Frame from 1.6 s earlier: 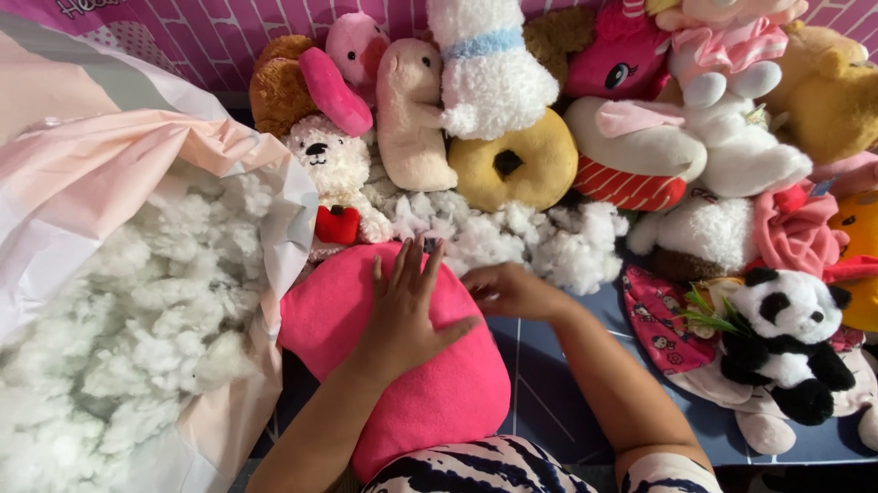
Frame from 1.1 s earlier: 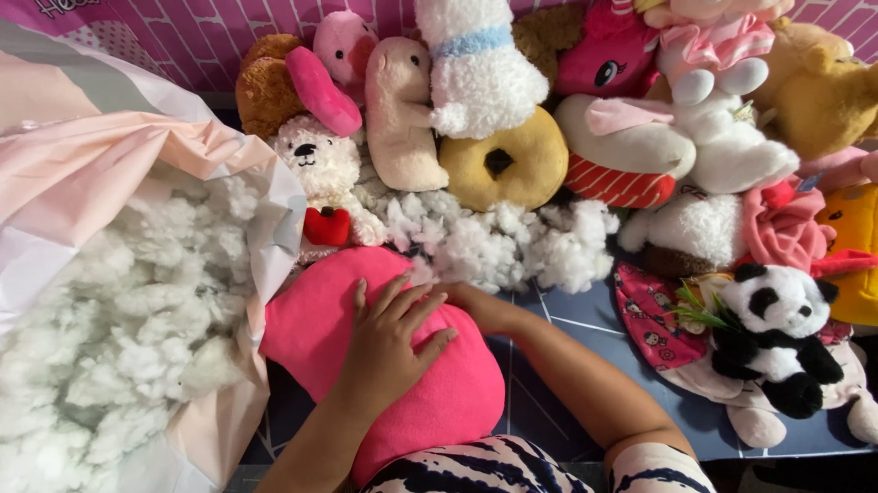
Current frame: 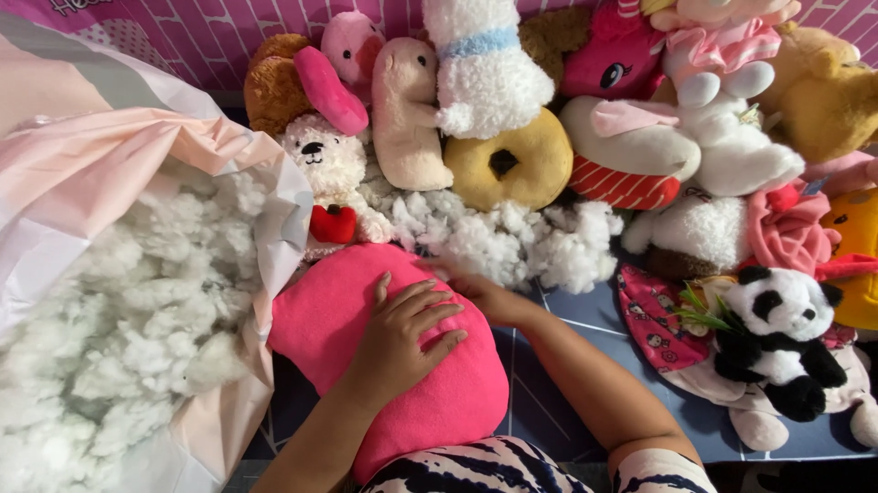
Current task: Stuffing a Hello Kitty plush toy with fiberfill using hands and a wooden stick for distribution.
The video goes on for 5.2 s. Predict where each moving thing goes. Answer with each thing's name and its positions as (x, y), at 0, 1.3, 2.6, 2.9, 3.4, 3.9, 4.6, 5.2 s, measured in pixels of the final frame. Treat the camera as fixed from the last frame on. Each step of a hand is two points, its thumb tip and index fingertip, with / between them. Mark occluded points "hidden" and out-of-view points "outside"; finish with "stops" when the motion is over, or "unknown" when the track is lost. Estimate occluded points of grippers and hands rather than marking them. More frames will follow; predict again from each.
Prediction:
right hand: (437, 296)/(415, 294) (483, 276)/(464, 263) (494, 269)/(456, 242) (444, 293)/(423, 289) (478, 326)/(463, 326) (485, 326)/(470, 326) (494, 364)/(466, 361) (479, 283)/(470, 300)

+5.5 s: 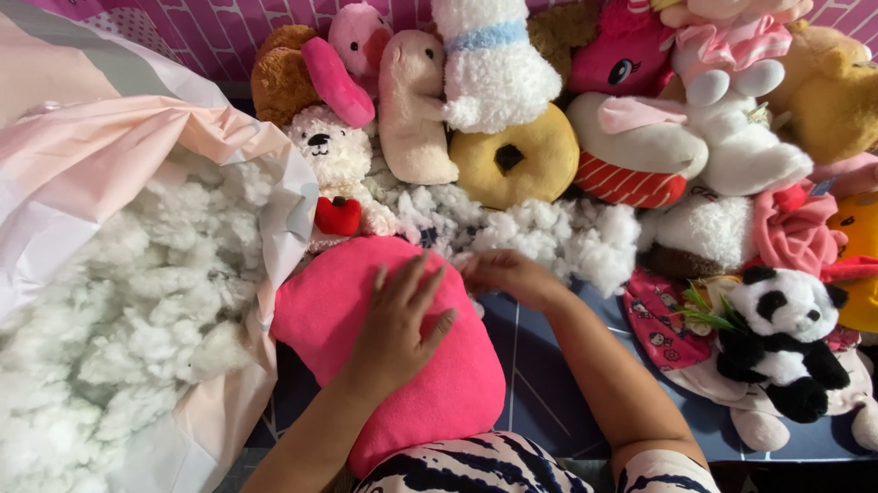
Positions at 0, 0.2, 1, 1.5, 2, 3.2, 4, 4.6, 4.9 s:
pink Hello Kitty plush pillow: (395, 345) (395, 344) (392, 345) (392, 345) (394, 343) (395, 348) (393, 340) (443, 350) (437, 334)
left hand: (459, 315)/(446, 271) (455, 315)/(419, 264) (458, 323)/(433, 271) (456, 324)/(434, 271) (456, 318)/(439, 269) (428, 336)/(393, 255) (368, 422)/(312, 362) (378, 406)/(261, 341) (341, 343)/(294, 302)
right hand: (466, 276)/(457, 279) (465, 265)/(452, 275) (464, 325)/(457, 312) (445, 355)/(437, 352) (455, 326)/(450, 319) (419, 308)/(405, 270) (455, 428)/(434, 394) (563, 333)/(555, 306) (548, 306)/(563, 261)

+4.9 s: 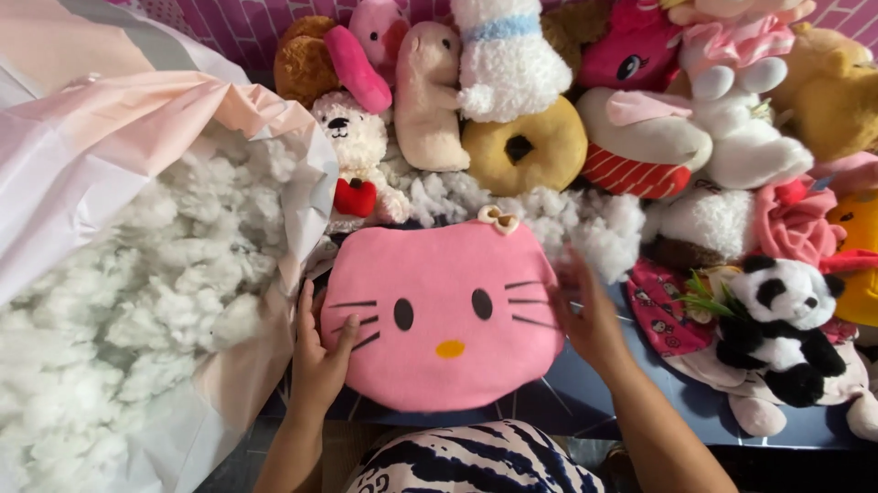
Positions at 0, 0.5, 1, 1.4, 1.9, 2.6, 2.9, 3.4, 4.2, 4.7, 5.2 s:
pink Hello Kitty plush pillow: (443, 315) (440, 314) (442, 311) (439, 296) (431, 272) (429, 272) (429, 272) (430, 274) (429, 273) (432, 270) (437, 272)
wooden stick: hidden hidden hidden hidden hidden hidden hidden hidden (738, 289) (542, 388) (502, 379)
clump of white fiberfill: (605, 236) (605, 236) (605, 236) (605, 236) (605, 236) (605, 236) (575, 236) (582, 253) (572, 285) stops
left hand: (352, 320)/(307, 282) (444, 371)/(423, 299) (446, 432)/(439, 360) (425, 362)/(435, 361) (452, 355)/(447, 347) (444, 357)/(443, 353) (441, 357)/(444, 354) (433, 354)/(445, 353) (431, 351)/(444, 350) (431, 353)/(452, 338) (438, 365)/(459, 337)
right hand: (550, 291)/(565, 248) (433, 382)/(422, 323) (479, 427)/(458, 349) (450, 350)/(437, 343) (624, 264)/(615, 250) (584, 251)/(601, 226) (579, 241)/(586, 220) (581, 255)/(590, 226) (810, 348)/(842, 344) (601, 422)/(628, 420) (541, 408)/(527, 374)

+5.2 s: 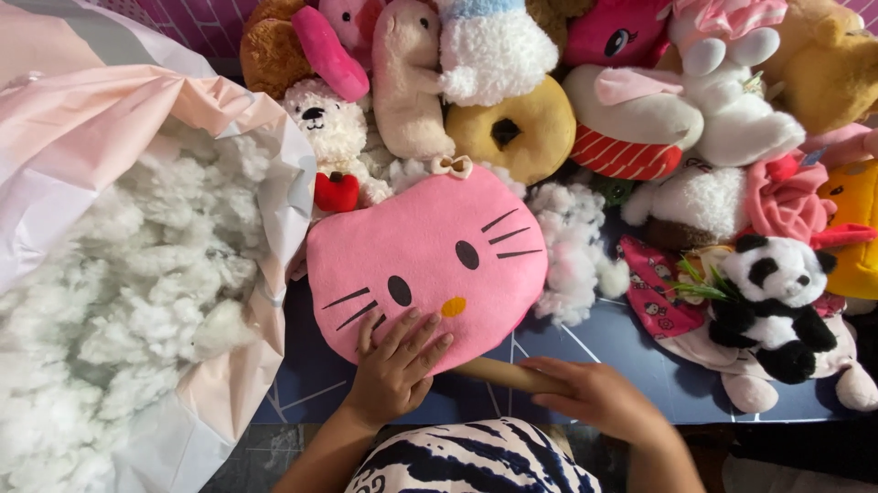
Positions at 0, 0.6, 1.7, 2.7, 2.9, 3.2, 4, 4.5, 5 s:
pink Hello Kitty plush pillow: (427, 267) (425, 266) (419, 257) (417, 249) (416, 251) (415, 249) (428, 261) stops
wooden stick: (497, 373) (528, 363) (531, 353) (509, 343) (540, 344) (512, 329) (527, 363) (531, 354) (580, 322)
left hand: (431, 364)/(451, 334) (450, 362)/(456, 329) (448, 348)/(473, 314) (447, 353)/(487, 314) (443, 355)/(479, 313) (452, 354)/(492, 318) (443, 362)/(480, 327) (450, 355)/(468, 321) (432, 359)/(436, 314)
right hand: (537, 401)/(522, 366) (571, 393)/(547, 355) (559, 383)/(543, 354) (505, 364)/(492, 334) (572, 378)/(553, 348) (513, 355)/(506, 321) (565, 391)/(538, 357) (560, 385)/(539, 348) (598, 353)/(604, 311)

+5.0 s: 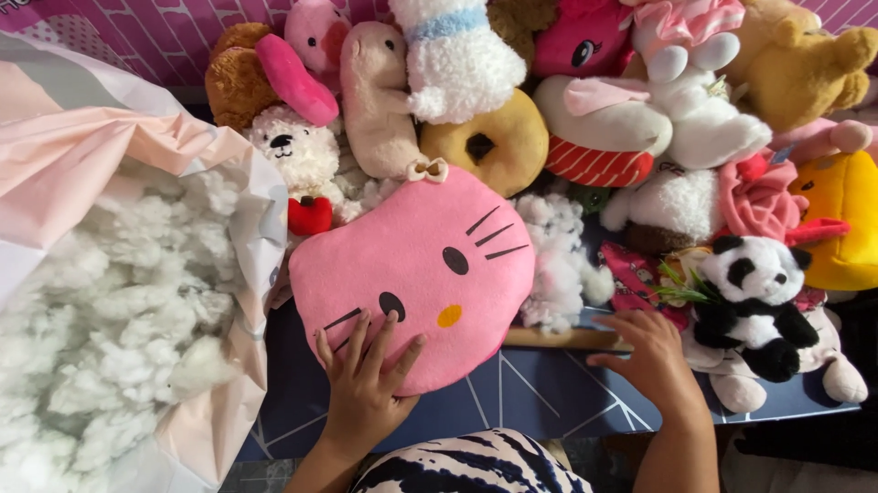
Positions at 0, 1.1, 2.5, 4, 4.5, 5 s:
wooden stick: (565, 338) (581, 360) stops
clump of white fiberfill: (553, 285) (510, 363) (446, 370) (471, 349) hidden hidden
left hand: (422, 381)/(421, 337) (428, 374)/(429, 335) (416, 351)/(425, 336) (420, 340)/(435, 337) (446, 368)/(442, 342) (420, 338)/(435, 342)
right hand: (590, 362)/(592, 320) (509, 346)/(505, 350) (437, 397)/(432, 378) (471, 373)/(497, 353) (456, 371)/(451, 350) (474, 372)/(465, 349)

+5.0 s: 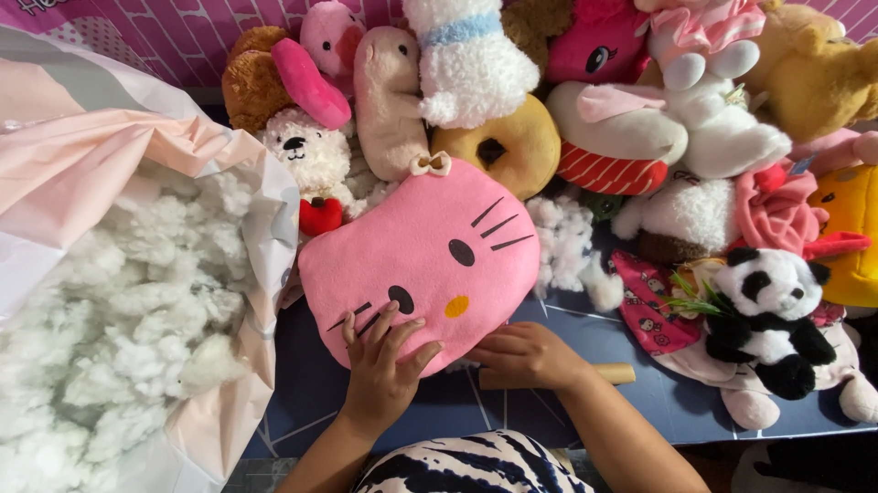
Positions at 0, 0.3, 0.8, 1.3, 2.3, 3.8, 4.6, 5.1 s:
left hand: (423, 342)/(438, 346) (426, 348)/(442, 348) (435, 352)/(451, 342) (434, 362)/(454, 343) (442, 376)/(468, 354) (442, 366)/(456, 339) (454, 389)/(450, 351) (377, 360)/(341, 320)
right hand: (476, 377)/(468, 354) (468, 363)/(461, 361) (465, 359)/(460, 357) (446, 358)/(444, 357) (458, 365)/(454, 368) (475, 365)/(459, 342) (501, 348)/(485, 328) (531, 295)/(546, 236)

